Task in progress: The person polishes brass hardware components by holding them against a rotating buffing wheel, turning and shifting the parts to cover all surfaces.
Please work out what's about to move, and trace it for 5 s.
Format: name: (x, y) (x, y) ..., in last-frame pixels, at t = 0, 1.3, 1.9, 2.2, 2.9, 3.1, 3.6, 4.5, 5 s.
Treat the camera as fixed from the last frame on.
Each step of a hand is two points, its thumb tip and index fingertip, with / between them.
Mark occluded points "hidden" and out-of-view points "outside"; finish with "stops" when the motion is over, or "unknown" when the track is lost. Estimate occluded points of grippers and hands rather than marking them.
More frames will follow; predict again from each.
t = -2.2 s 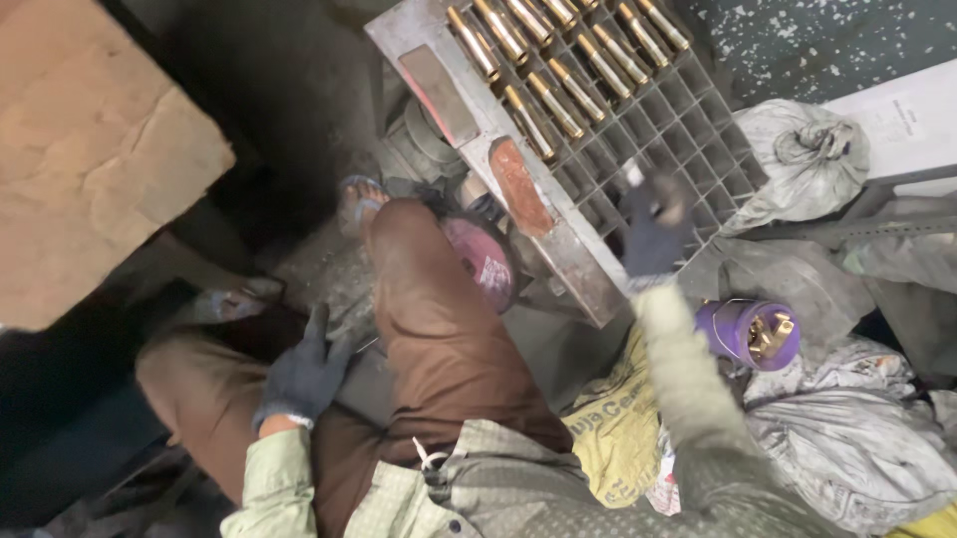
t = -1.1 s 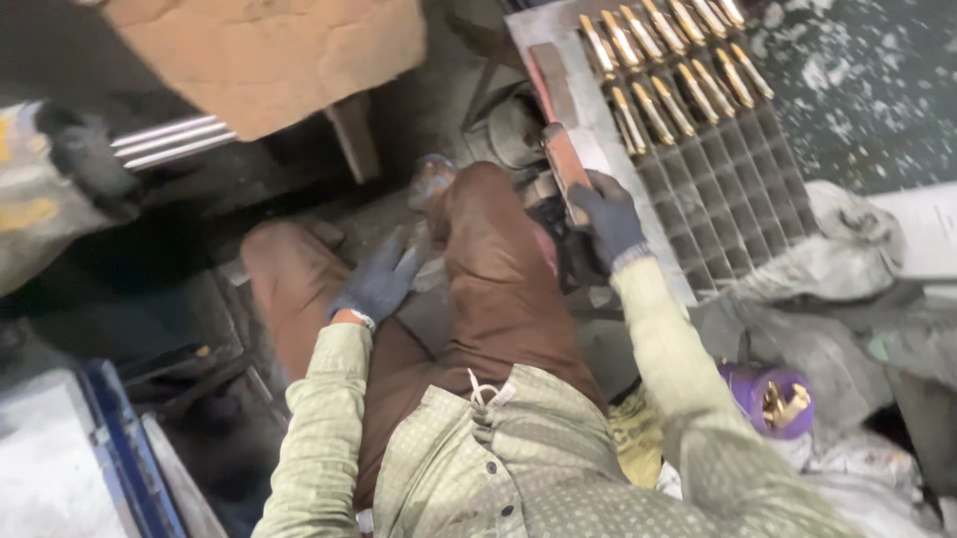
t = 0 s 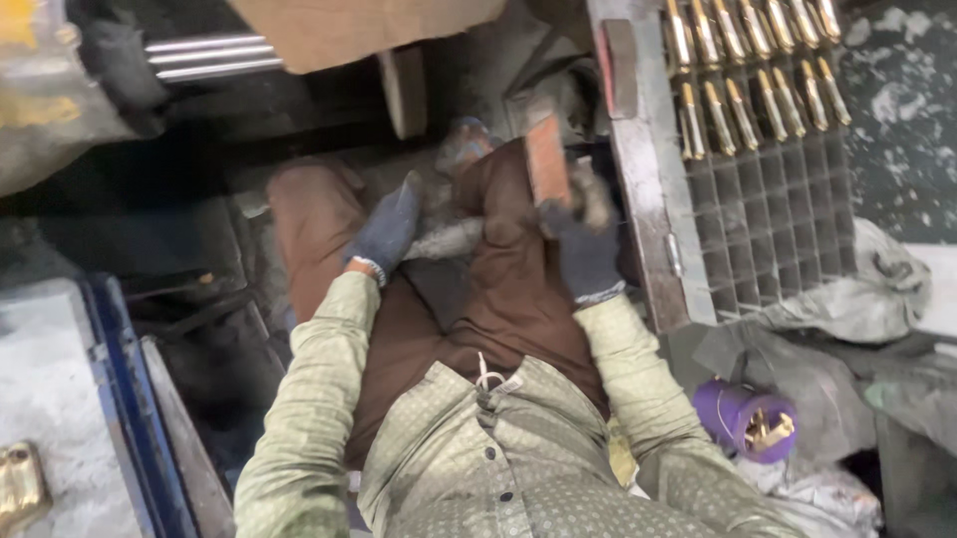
orange polishing compound bar: (547, 160) (642, 191) stops
L-shaped brass handle: hidden outside (51, 476) (138, 351) (430, 186) (431, 181) (445, 164) (455, 215) (436, 144)
left hand: (414, 179)/(418, 184) (90, 348)/outside (55, 488)/(52, 482) (159, 359)/(126, 346) (330, 160)/(412, 167) (333, 156)/(421, 158) (348, 128)/(420, 156) (390, 200)/(413, 190) (378, 154)/(399, 156)
right hand: (551, 207)/(563, 180) (444, 288)/(436, 243) (440, 275)/(434, 231) (412, 290)/(404, 227) (437, 199)/(433, 188) (427, 188)/(434, 184) (427, 151)/(419, 164) (474, 236)/(477, 201) (452, 153)/(450, 147)

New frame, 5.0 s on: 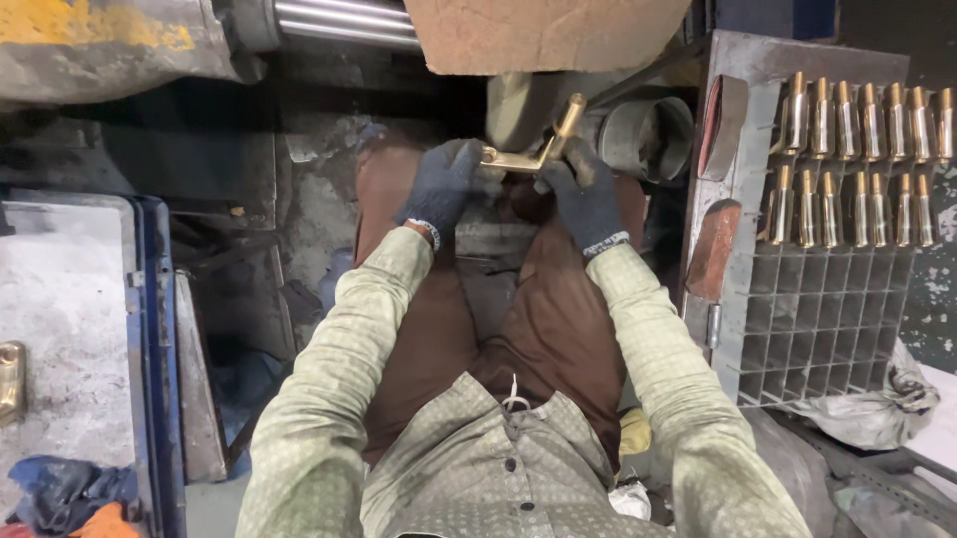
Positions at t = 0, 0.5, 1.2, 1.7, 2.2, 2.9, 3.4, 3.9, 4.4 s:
L-shaped brass handle: (541, 152) (533, 155) (523, 158) (515, 161) (531, 262) (511, 214) (509, 203) (517, 190) (514, 182)
left hand: (475, 145)/(491, 153) (468, 140)/(487, 158) (474, 132)/(491, 156) (451, 108)/(472, 137) (506, 169)/(528, 192) (498, 161)/(505, 168) (488, 152)/(501, 176) (483, 186)/(491, 169) (492, 173)/(493, 164)
right hand: (546, 165)/(545, 159) (540, 159)/(535, 164) (547, 152)/(539, 157) (525, 165)/(518, 174) (517, 286)/(549, 266) (555, 196)/(524, 209) (557, 185)/(530, 198) (549, 167)/(523, 174) (543, 151)/(511, 163)

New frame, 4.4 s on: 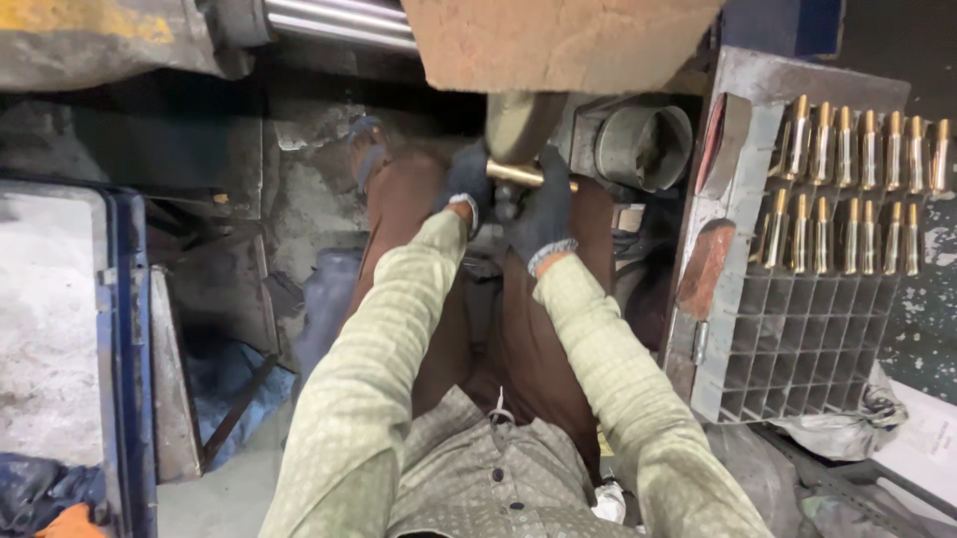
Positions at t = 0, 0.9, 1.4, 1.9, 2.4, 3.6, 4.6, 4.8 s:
L-shaped brass handle: (517, 175) (515, 236) (523, 236) (528, 235) (521, 211) (552, 291) (524, 210) (515, 206)
left hand: (491, 163)/(492, 154) (540, 249)/(514, 200) (503, 189)/(503, 155) (486, 157)/(500, 160) (447, 149)/(484, 145) (491, 200)/(522, 172) (465, 142)/(497, 140) (470, 141)/(499, 146)
right hand: (549, 146)/(517, 156) (494, 244)/(487, 242) (467, 269)/(459, 254) (487, 226)/(486, 235) (487, 186)/(482, 191) (489, 307)/(475, 292) (485, 230)/(492, 231) (482, 226)/(485, 229)

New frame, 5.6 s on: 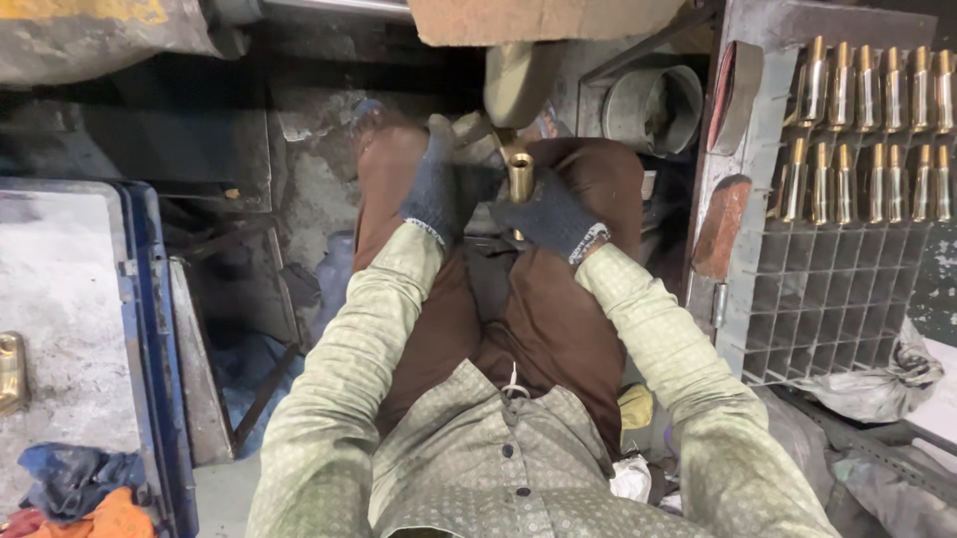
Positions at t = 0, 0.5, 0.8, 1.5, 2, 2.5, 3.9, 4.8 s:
L-shaped brass handle: (519, 175) (503, 165) (522, 225) (522, 151) (516, 154) (540, 213) (529, 214) (506, 218)
left hand: (437, 119)/(483, 121) (435, 110)/(466, 116) (485, 168)/(520, 167) (491, 161)/(506, 167) (482, 151)/(499, 164) (462, 164)/(509, 167) (479, 207)/(511, 218) (476, 196)/(498, 207)
right hand: (493, 209)/(503, 210) (474, 199)/(479, 193) (496, 285)/(491, 256) (519, 184)/(531, 156) (511, 193)/(517, 190) (554, 210)/(544, 219) (511, 236)/(518, 210) (711, 297)/(713, 302)

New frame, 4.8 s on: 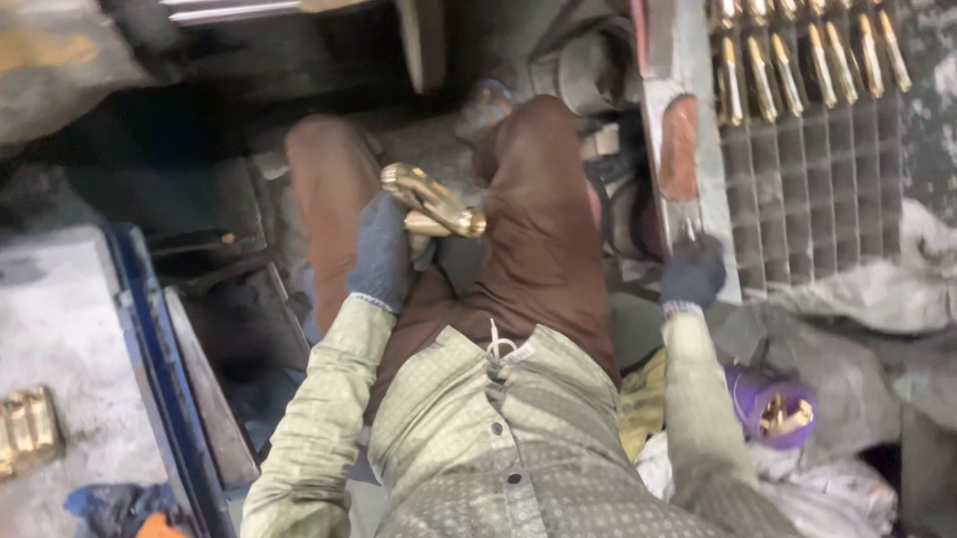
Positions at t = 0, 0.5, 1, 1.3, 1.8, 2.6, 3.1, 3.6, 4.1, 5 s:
L-shaped brass handle: (434, 206) (440, 198) (437, 173) (431, 149) (437, 147) (468, 174) (450, 142) (458, 137) (446, 148) (441, 140)
short steel rod: (692, 229) (494, 213) (482, 164) (481, 144) (480, 143) (521, 176) (502, 140) (498, 139) (483, 140) (489, 129)
left hand: (396, 192)/(424, 197) (381, 169)/(407, 167) (369, 141)/(384, 131) (369, 124)/(384, 114) (372, 116)/(386, 110) (396, 143)/(401, 118) (385, 120)/(383, 101) (388, 121)/(396, 108) (389, 125)/(399, 120) (381, 121)/(393, 116)
right hand: (686, 236)/(691, 241) (526, 215)/(516, 196) (492, 186)/(492, 163) (481, 160)/(475, 137) (494, 143)/(479, 137) (522, 182)/(522, 161) (497, 141)/(494, 122) (497, 143)/(496, 134) (497, 127)/(494, 132) (490, 128)/(490, 125)

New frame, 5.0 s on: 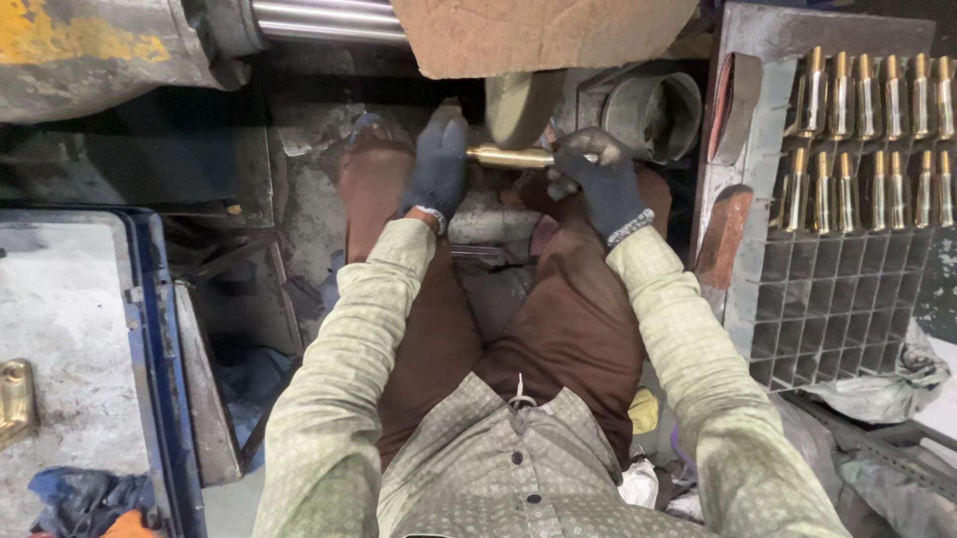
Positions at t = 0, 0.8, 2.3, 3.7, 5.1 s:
L-shaped brass handle: (510, 155) (523, 168) (480, 151) (509, 250) (811, 295)
short steel rod: (571, 158) (559, 161) (543, 156) (558, 306) (808, 350)
left hand: (457, 124)/(467, 121) (462, 126)/(469, 117) (430, 114)/(441, 99) (480, 159)/(503, 131) (514, 213)/(499, 191)
right hand: (562, 156)/(562, 152) (563, 151)/(567, 156) (531, 164)/(529, 153) (550, 318)/(560, 303) (824, 355)/(812, 348)

